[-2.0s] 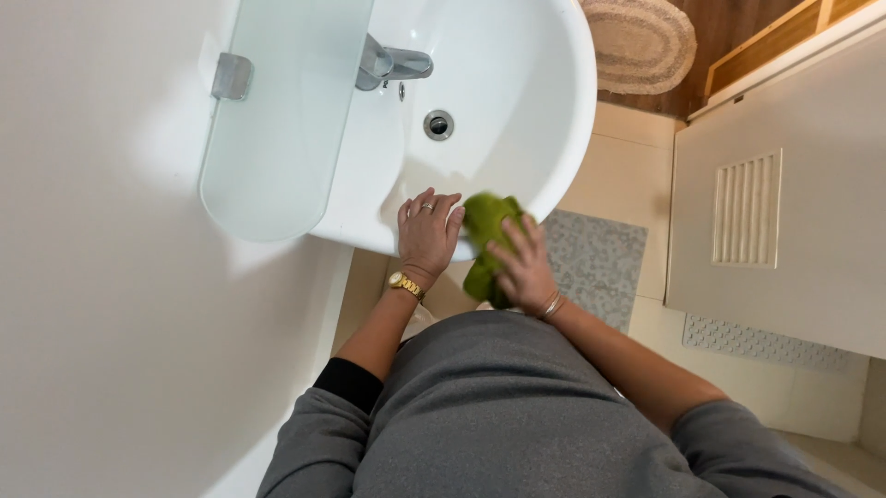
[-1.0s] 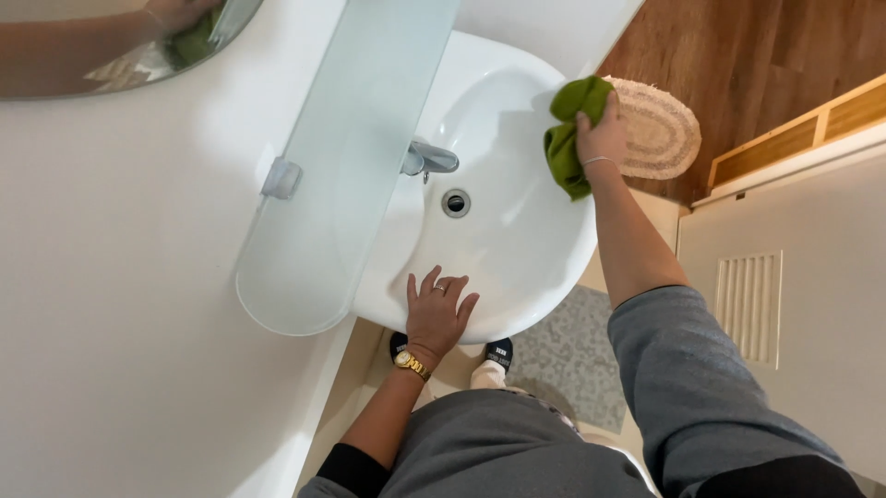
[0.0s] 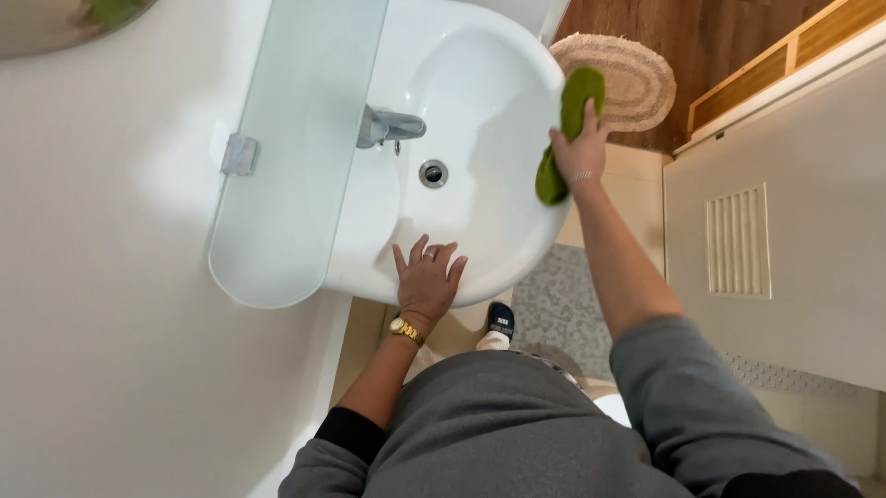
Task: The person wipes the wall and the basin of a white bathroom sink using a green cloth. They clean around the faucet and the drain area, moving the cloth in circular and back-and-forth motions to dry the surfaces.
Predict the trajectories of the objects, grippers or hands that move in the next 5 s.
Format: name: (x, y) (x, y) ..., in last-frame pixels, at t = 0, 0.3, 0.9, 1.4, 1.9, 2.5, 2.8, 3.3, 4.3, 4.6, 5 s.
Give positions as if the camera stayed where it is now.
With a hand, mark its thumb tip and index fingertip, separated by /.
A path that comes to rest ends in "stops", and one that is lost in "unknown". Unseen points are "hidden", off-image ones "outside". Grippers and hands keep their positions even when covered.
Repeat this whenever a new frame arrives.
green cloth: (570, 131) (569, 171) (567, 224) (539, 271) (600, 201) (467, 316) (581, 206) (456, 275) (343, 258) (373, 201) (408, 336)
left hand: (463, 259)/(454, 246) (465, 258)/(456, 247) (465, 261)/(457, 251) (466, 260)/(458, 251) (462, 258)/(455, 248) (448, 261)/(448, 240) (402, 286)/(400, 267) (462, 289)/(459, 259) (327, 285)/(306, 269) (370, 280)/(357, 258) (401, 316)/(404, 296)
right hand: (552, 131)/(590, 101) (557, 147)/(576, 146) (603, 184)/(564, 184) (564, 244)/(544, 243) (593, 196)/(612, 170) (470, 342)/(451, 317) (571, 222)/(579, 186) (471, 314)/(460, 279) (504, 264)/(506, 229) stops

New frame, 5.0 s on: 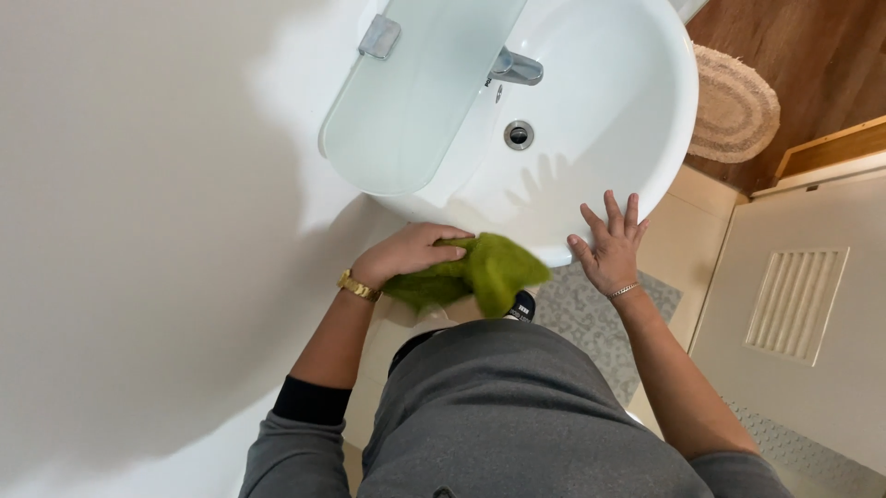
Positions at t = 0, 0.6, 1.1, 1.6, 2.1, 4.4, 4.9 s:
green cloth: (468, 274) (523, 249) (603, 252) (632, 232) (490, 240) hidden (417, 121)
left hand: (470, 251)/(472, 236) (518, 259)/(516, 236) (495, 220)/(498, 205) (459, 195)/(462, 176) (407, 214)/(410, 195) (446, 122)/(428, 80) (355, 158)/(316, 53)
right hand: (568, 238)/(581, 209) (566, 244)/(574, 208) (622, 254)/(610, 229) (659, 236)/(641, 206) (538, 248)/(527, 216) unknown

